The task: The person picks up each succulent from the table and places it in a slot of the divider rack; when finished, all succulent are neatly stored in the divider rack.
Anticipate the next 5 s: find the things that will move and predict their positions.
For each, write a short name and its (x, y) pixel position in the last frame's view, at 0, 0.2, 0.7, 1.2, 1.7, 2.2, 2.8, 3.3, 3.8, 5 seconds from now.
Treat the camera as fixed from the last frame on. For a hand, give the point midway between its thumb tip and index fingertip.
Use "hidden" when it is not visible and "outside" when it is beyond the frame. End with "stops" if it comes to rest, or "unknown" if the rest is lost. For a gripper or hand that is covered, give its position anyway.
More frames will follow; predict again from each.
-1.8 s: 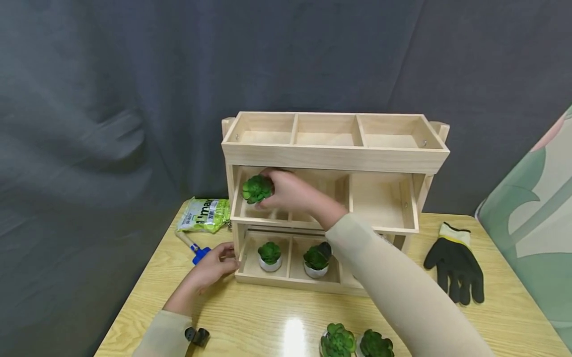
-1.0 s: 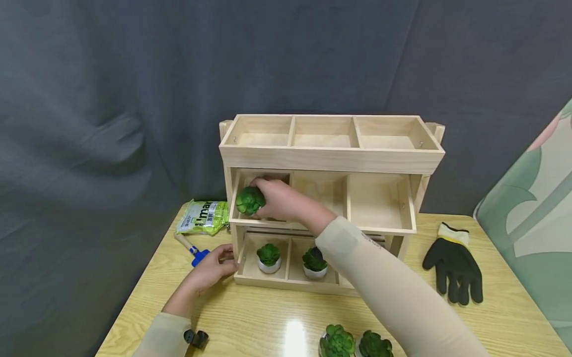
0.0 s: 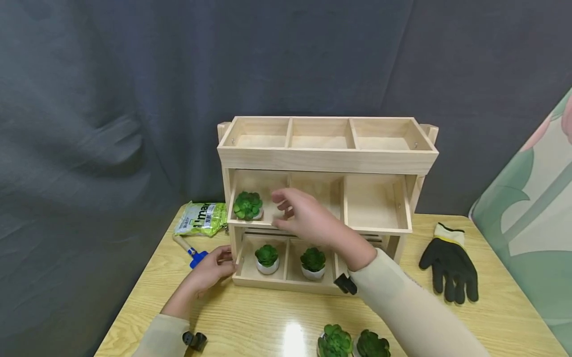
green succulent in white pot: (372, 345) (372, 345) (372, 345) (372, 345) (372, 345) (372, 345) (373, 345) (373, 344) (373, 343) (376, 279)
right hand: (277, 210) (289, 217) (324, 242) (360, 277) (377, 313) (381, 336) (377, 341) (376, 343) (377, 342) (380, 281)

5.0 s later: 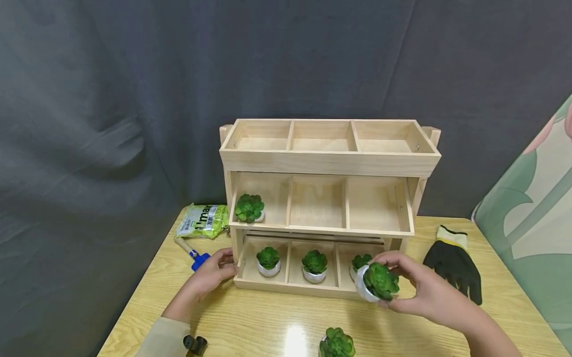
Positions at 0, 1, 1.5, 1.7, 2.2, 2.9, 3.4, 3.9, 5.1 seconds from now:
green succulent in white pot: (378, 282) (337, 201) (316, 194) (309, 197) (304, 201) (304, 208) stops
right hand: (382, 284) (346, 204) (324, 197) (317, 199) (311, 202) (312, 208) (322, 210) (328, 218) (350, 305)

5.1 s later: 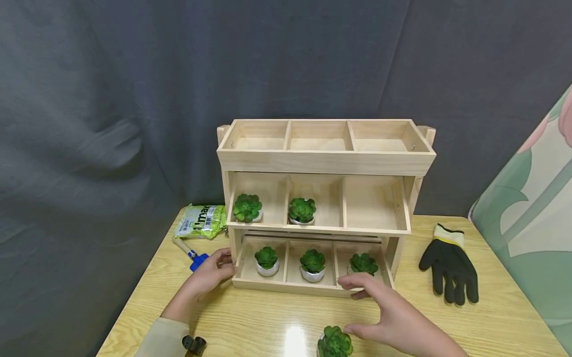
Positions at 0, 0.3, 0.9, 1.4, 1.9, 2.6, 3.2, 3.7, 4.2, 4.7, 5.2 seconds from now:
green succulent in white pot: (335, 342) (335, 342) (335, 342) (334, 342) (334, 341) (340, 336) (355, 307) (368, 273) (378, 233) (377, 208) (371, 200)
right hand: (347, 303) (350, 325) (344, 339) (340, 343) (338, 346) (345, 337) (358, 309) (372, 276) (384, 235) (383, 210) (377, 201)

